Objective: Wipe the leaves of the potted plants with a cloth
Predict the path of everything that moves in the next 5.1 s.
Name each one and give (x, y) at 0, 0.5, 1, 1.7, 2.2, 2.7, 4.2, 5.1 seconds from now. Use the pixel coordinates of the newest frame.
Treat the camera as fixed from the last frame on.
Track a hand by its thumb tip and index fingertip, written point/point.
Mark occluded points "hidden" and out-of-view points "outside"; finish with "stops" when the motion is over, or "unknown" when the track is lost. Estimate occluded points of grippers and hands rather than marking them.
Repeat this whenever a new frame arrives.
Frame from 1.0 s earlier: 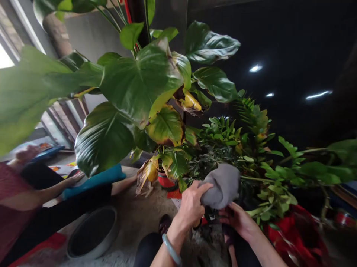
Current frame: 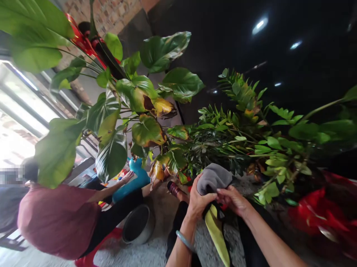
gray and yellow cloth: (214, 185) (200, 188) (192, 187) (190, 156) (186, 163) hidden (213, 164) (210, 149)
left hand: (215, 195)/(204, 174) (195, 189)/(189, 181) (191, 188)/(183, 180) (188, 162)/(180, 156) (185, 171)/(177, 163) unknown
right hand: (215, 191)/(217, 188) (223, 180)/(226, 186) (212, 171)/(212, 176) (219, 175)/(222, 180) (219, 174)/(221, 178) (219, 176)/(221, 179) (236, 172)/(240, 175) unknown

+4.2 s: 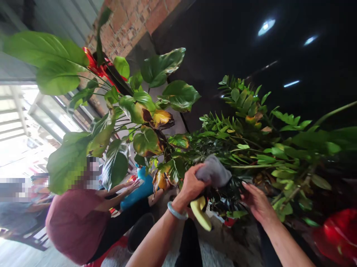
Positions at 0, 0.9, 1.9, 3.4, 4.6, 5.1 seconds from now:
gray and yellow cloth: (212, 174) (209, 159) (209, 161) (190, 169) (195, 199) (200, 200)
left hand: (208, 181)/(205, 165) (205, 171)/(200, 156) (205, 175)/(200, 159) (189, 181)/(184, 167) (191, 202)/(190, 189) (200, 196)/(197, 192)

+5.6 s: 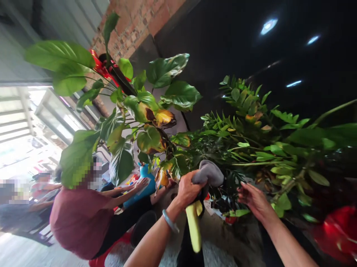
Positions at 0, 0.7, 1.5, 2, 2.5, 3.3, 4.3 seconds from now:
gray and yellow cloth: (203, 179) (206, 156) (212, 185) (205, 183) (201, 179) (182, 167) (206, 165)

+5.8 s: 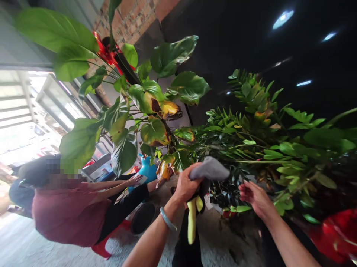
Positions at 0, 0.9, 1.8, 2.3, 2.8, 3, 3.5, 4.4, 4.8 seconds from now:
gray and yellow cloth: (209, 172) (204, 186) (194, 167) (207, 182) (219, 188) (219, 190) (216, 196) (194, 177) (201, 165)
left hand: (204, 177)/(204, 167) (200, 202)/(202, 188) (193, 176)/(193, 167) (203, 192)/(204, 183) unknown
right hand: (240, 182)/(243, 186) (238, 182)/(241, 185) (237, 183)/(241, 186) (237, 183)/(240, 186) (229, 188)/(231, 195) (226, 190)/(230, 197) (216, 204)/(219, 210) (230, 177)/(233, 171) (240, 173)/(240, 178)

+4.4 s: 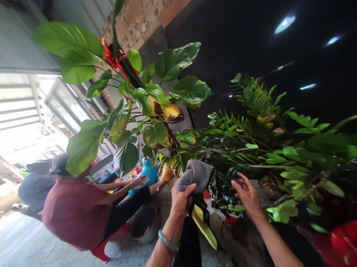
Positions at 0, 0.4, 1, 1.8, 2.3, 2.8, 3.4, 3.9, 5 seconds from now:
gray and yellow cloth: (196, 180) (203, 168) (203, 158) (221, 189) (220, 188) (210, 192) (192, 172) (206, 175) (212, 172)
left hand: (197, 186)/(192, 180) (203, 178)/(197, 170) (205, 168)/(200, 163) (218, 195)/(215, 183) (216, 193)/(213, 181) (206, 192)/(205, 179) (189, 175)/(188, 167) (203, 180)/(200, 168) (209, 180)/(207, 169)
right hand: (232, 181)/(235, 175) (243, 177)/(242, 182) (237, 191)/(238, 196) (239, 201)/(239, 207) (238, 201)/(244, 213) stops

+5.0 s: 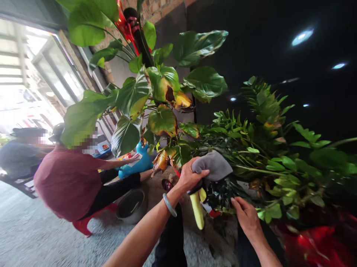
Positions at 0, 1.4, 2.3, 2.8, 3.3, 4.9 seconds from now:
gray and yellow cloth: (211, 168) (214, 171) (214, 181) (211, 177) (202, 170) (209, 186)
left hand: (208, 174)/(207, 164) (211, 176)/(211, 166) (211, 185)/(210, 177) (207, 180)/(206, 171) (199, 170)/(197, 163) (202, 183)/(202, 174)
right hand: (231, 197)/(232, 208) (234, 200)/(233, 208) (233, 199)/(232, 208) (234, 199)/(233, 208) (235, 199)/(234, 209) (236, 203)/(233, 205)

